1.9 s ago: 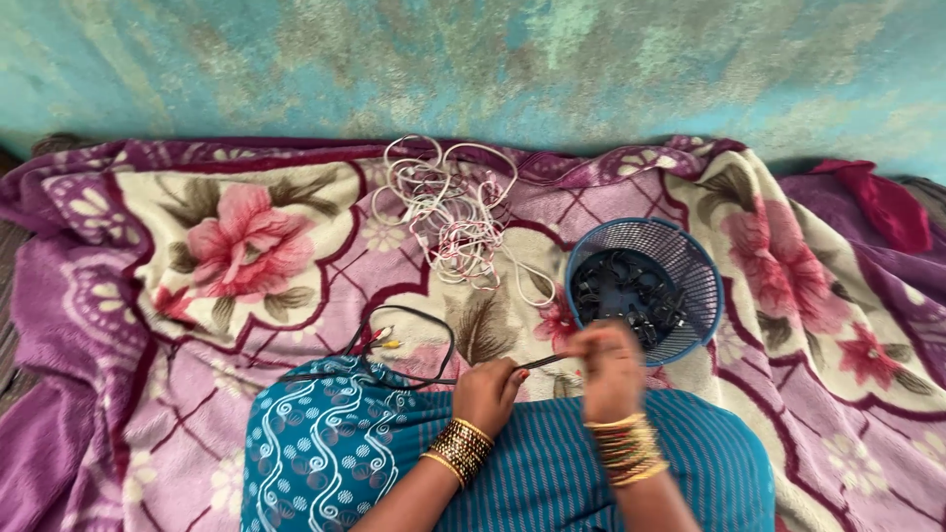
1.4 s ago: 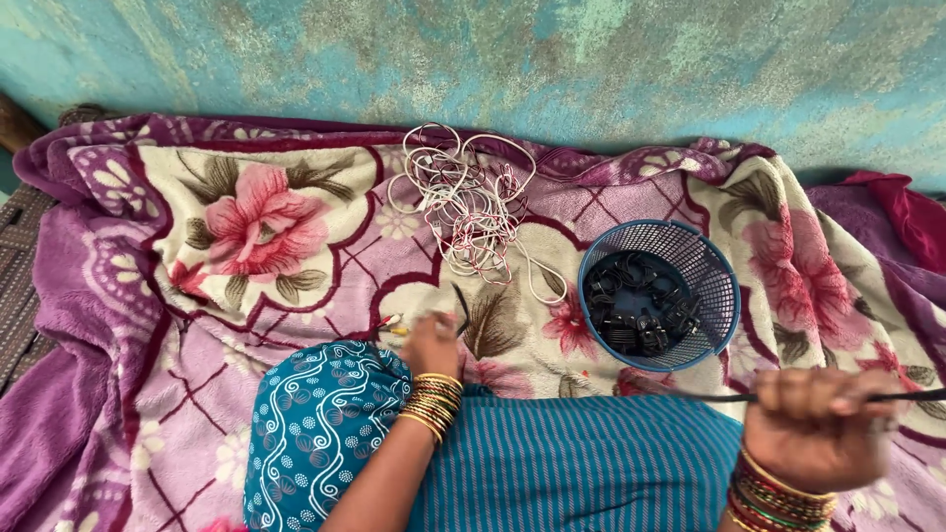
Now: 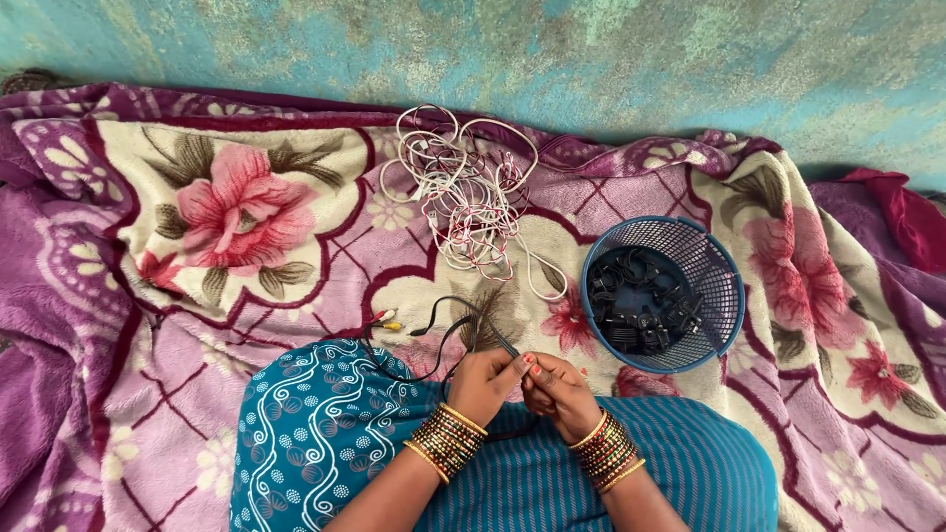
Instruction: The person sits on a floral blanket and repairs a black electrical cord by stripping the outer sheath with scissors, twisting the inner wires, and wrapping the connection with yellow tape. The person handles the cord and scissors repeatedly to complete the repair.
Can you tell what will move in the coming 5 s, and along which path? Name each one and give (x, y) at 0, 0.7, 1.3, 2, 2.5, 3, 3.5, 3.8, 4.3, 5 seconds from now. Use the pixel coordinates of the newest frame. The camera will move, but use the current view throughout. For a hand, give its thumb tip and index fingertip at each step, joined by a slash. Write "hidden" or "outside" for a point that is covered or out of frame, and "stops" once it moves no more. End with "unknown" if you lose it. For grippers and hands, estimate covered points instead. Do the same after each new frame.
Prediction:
black AV cable with colored plugs: (500, 341) (497, 351) (471, 356) (477, 328) (508, 347) (502, 362) (505, 352) (502, 349) (511, 350) (511, 353)
left hand: (527, 358)/(513, 380) (476, 319)/(474, 333) (422, 291)/(426, 301) (396, 281)/(396, 287) (489, 332)/(478, 320) (501, 343)/(495, 337) (490, 334)/(490, 330) (516, 354)/(517, 350) (510, 341)/(506, 348) (507, 341)/(497, 351)
right hand: (535, 363)/(529, 385) (526, 373)/(528, 395) (521, 406)/(535, 426) (549, 381)/(536, 375) (524, 365)/(528, 340) (510, 378)/(521, 381) (523, 371)/(517, 370) (525, 368)/(520, 365) stops

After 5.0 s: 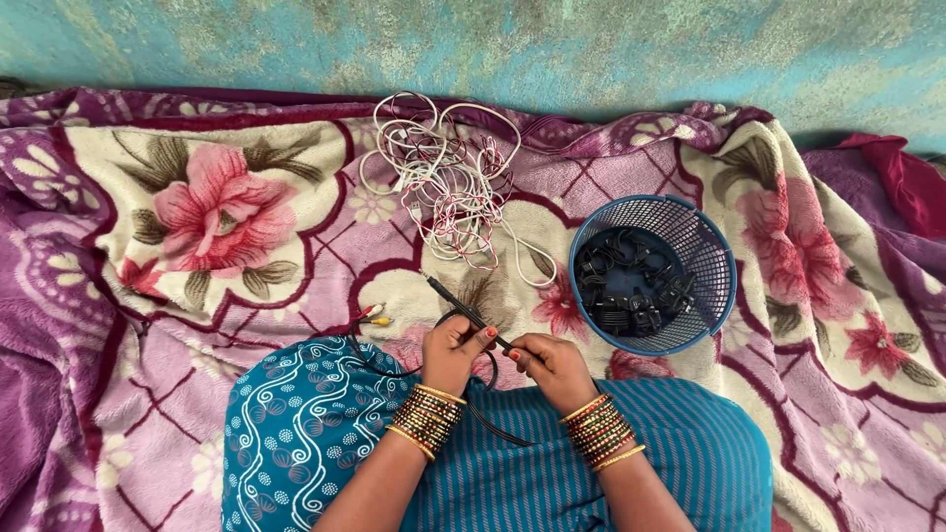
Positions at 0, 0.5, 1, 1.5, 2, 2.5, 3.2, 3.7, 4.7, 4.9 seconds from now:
black AV cable with colored plugs: (500, 341) (497, 340) (488, 333) (489, 344) (492, 337) (500, 345) (483, 341) (470, 341) (486, 324) (490, 341)
left hand: (495, 329)/(485, 340) (491, 324)/(481, 340) (500, 340)/(497, 338) (483, 330)/(483, 334) (489, 335)/(491, 328) (493, 335)/(491, 332) (444, 303)/(452, 314) (388, 276)/(410, 290) (498, 330)/(492, 345) (478, 320)/(483, 331)
right hand: (513, 355)/(512, 353) (512, 354)/(516, 363) (510, 354)/(509, 351) (500, 370)/(509, 369) (507, 355)/(505, 362) (507, 359)/(509, 358) (507, 367)/(511, 372) (509, 373)/(510, 378) (514, 350)/(501, 357) (505, 358)/(505, 372)

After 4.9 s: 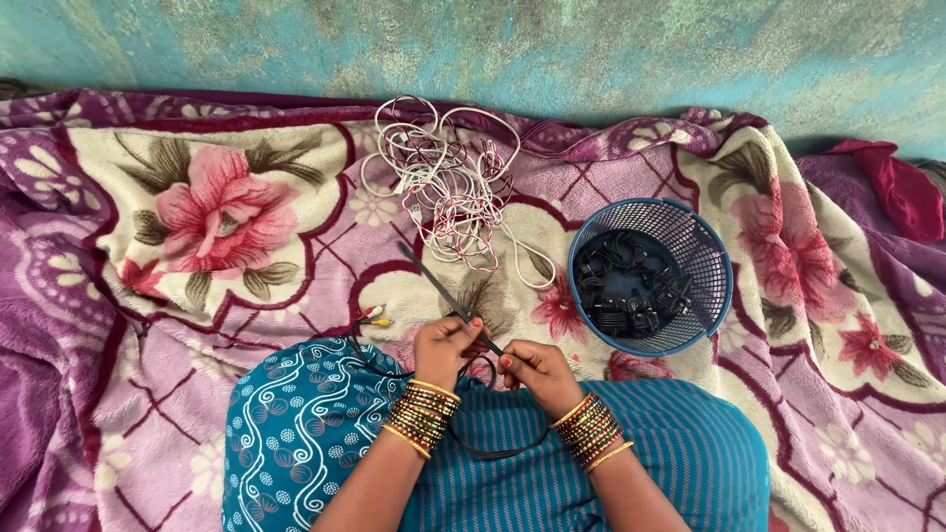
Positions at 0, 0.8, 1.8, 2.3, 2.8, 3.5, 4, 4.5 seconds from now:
black AV cable with colored plugs: (488, 343) (487, 338) (489, 329) (490, 347) (483, 332) (486, 333) (480, 331) (476, 328)
left hand: (475, 322)/(481, 332) (447, 299)/(457, 309) (491, 329)/(490, 347) (481, 324)/(472, 357) (503, 337)/(495, 368) (516, 350)/(510, 373) (506, 339)/(490, 373) (496, 332)/(481, 369)

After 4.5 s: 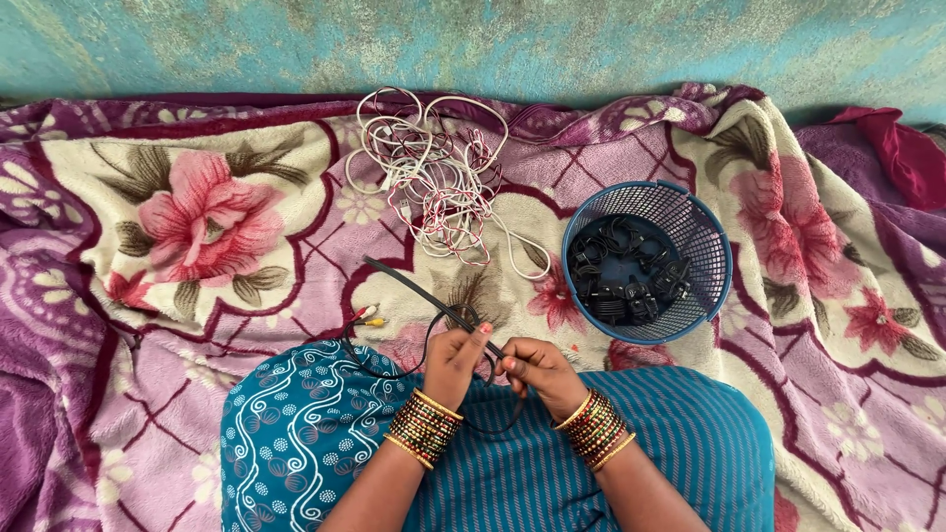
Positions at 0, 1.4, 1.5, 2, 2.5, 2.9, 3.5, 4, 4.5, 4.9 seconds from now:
black AV cable with colored plugs: (467, 327) (472, 332) (472, 332) (458, 333) (461, 340) (472, 334) (471, 350) (442, 314) (440, 319) (450, 332)
left hand: (488, 330)/(474, 368) (509, 346)/(487, 374) (507, 345)/(488, 375) (474, 335)/(472, 368) (491, 340)/(473, 376) (510, 347)/(498, 373) (456, 324)/(462, 348) (405, 300)/(415, 317) (413, 295)/(418, 330) (494, 349)/(490, 364)
right hand: (505, 360)/(500, 372) (506, 361)/(512, 371) (504, 361)/(511, 372) (508, 372)/(511, 383) (499, 365)/(523, 372) (502, 367)/(505, 373) (489, 392)/(483, 390) (559, 313)/(556, 306) (548, 386)/(550, 357) (510, 366)/(500, 355)

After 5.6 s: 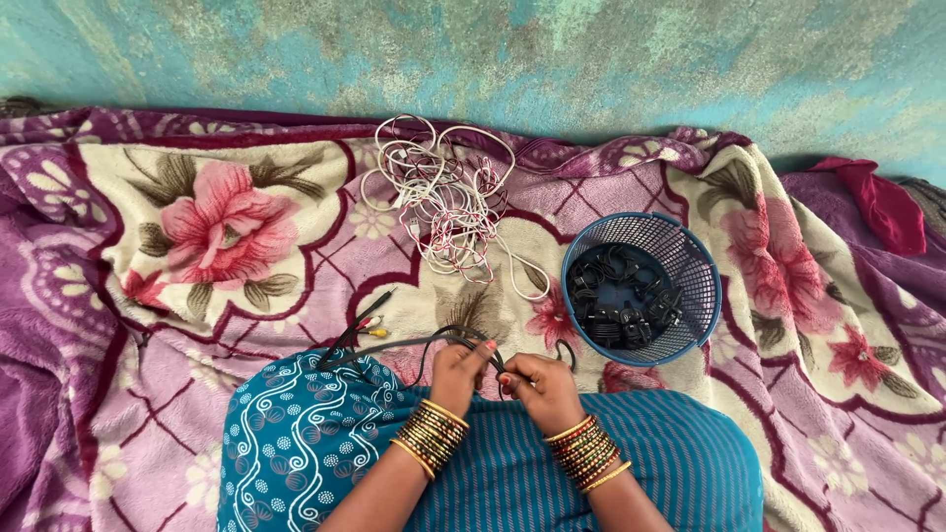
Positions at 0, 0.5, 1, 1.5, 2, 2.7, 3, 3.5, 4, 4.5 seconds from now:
black AV cable with colored plugs: (458, 338) (468, 332) (460, 350) (481, 349) (478, 350) (490, 350) (481, 333) (453, 334) (447, 330) (474, 323)
left hand: (493, 343)/(481, 375) (503, 348)/(488, 368) (501, 364)/(484, 372) (476, 345)/(464, 362) (466, 334)/(466, 350) (481, 340)/(473, 353) (506, 360)/(492, 372) (475, 336)/(461, 372) (470, 329)/(460, 365) (509, 354)/(494, 376)
right hand: (505, 378)/(509, 378) (505, 373)/(501, 373) (500, 387)/(493, 390) (506, 370)/(515, 364) (507, 382)/(501, 384) (501, 377)/(505, 387) (511, 363)/(507, 371) (504, 367)/(505, 383) (503, 373)/(506, 388) (509, 362)/(502, 376)

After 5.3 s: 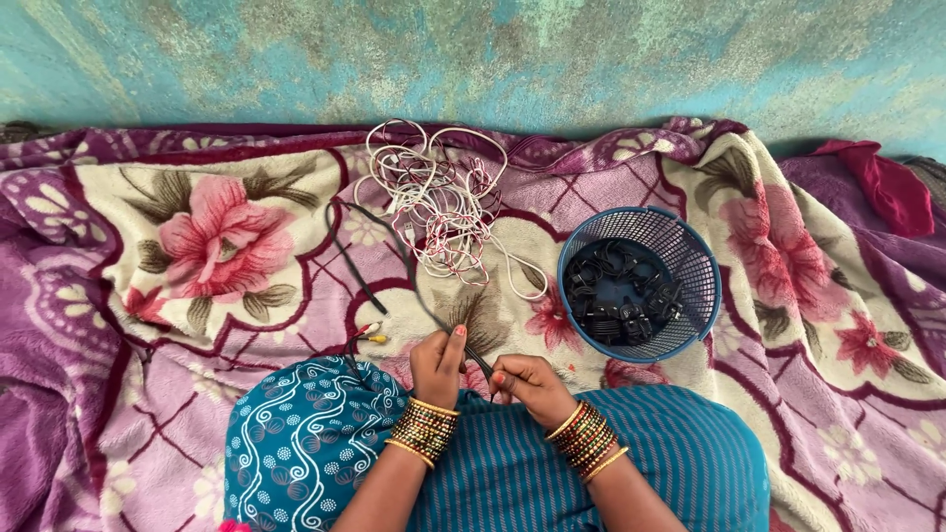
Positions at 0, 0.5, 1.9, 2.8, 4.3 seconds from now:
left hand: (461, 328)/(454, 361) (470, 332)/(470, 356) (475, 334)/(467, 350) (466, 333)/(460, 346) (491, 352)/(480, 352)
right hand: (494, 375)/(497, 392) (496, 365)/(493, 383) (498, 366)/(498, 380) (497, 355)/(495, 358) (497, 364)/(489, 362)

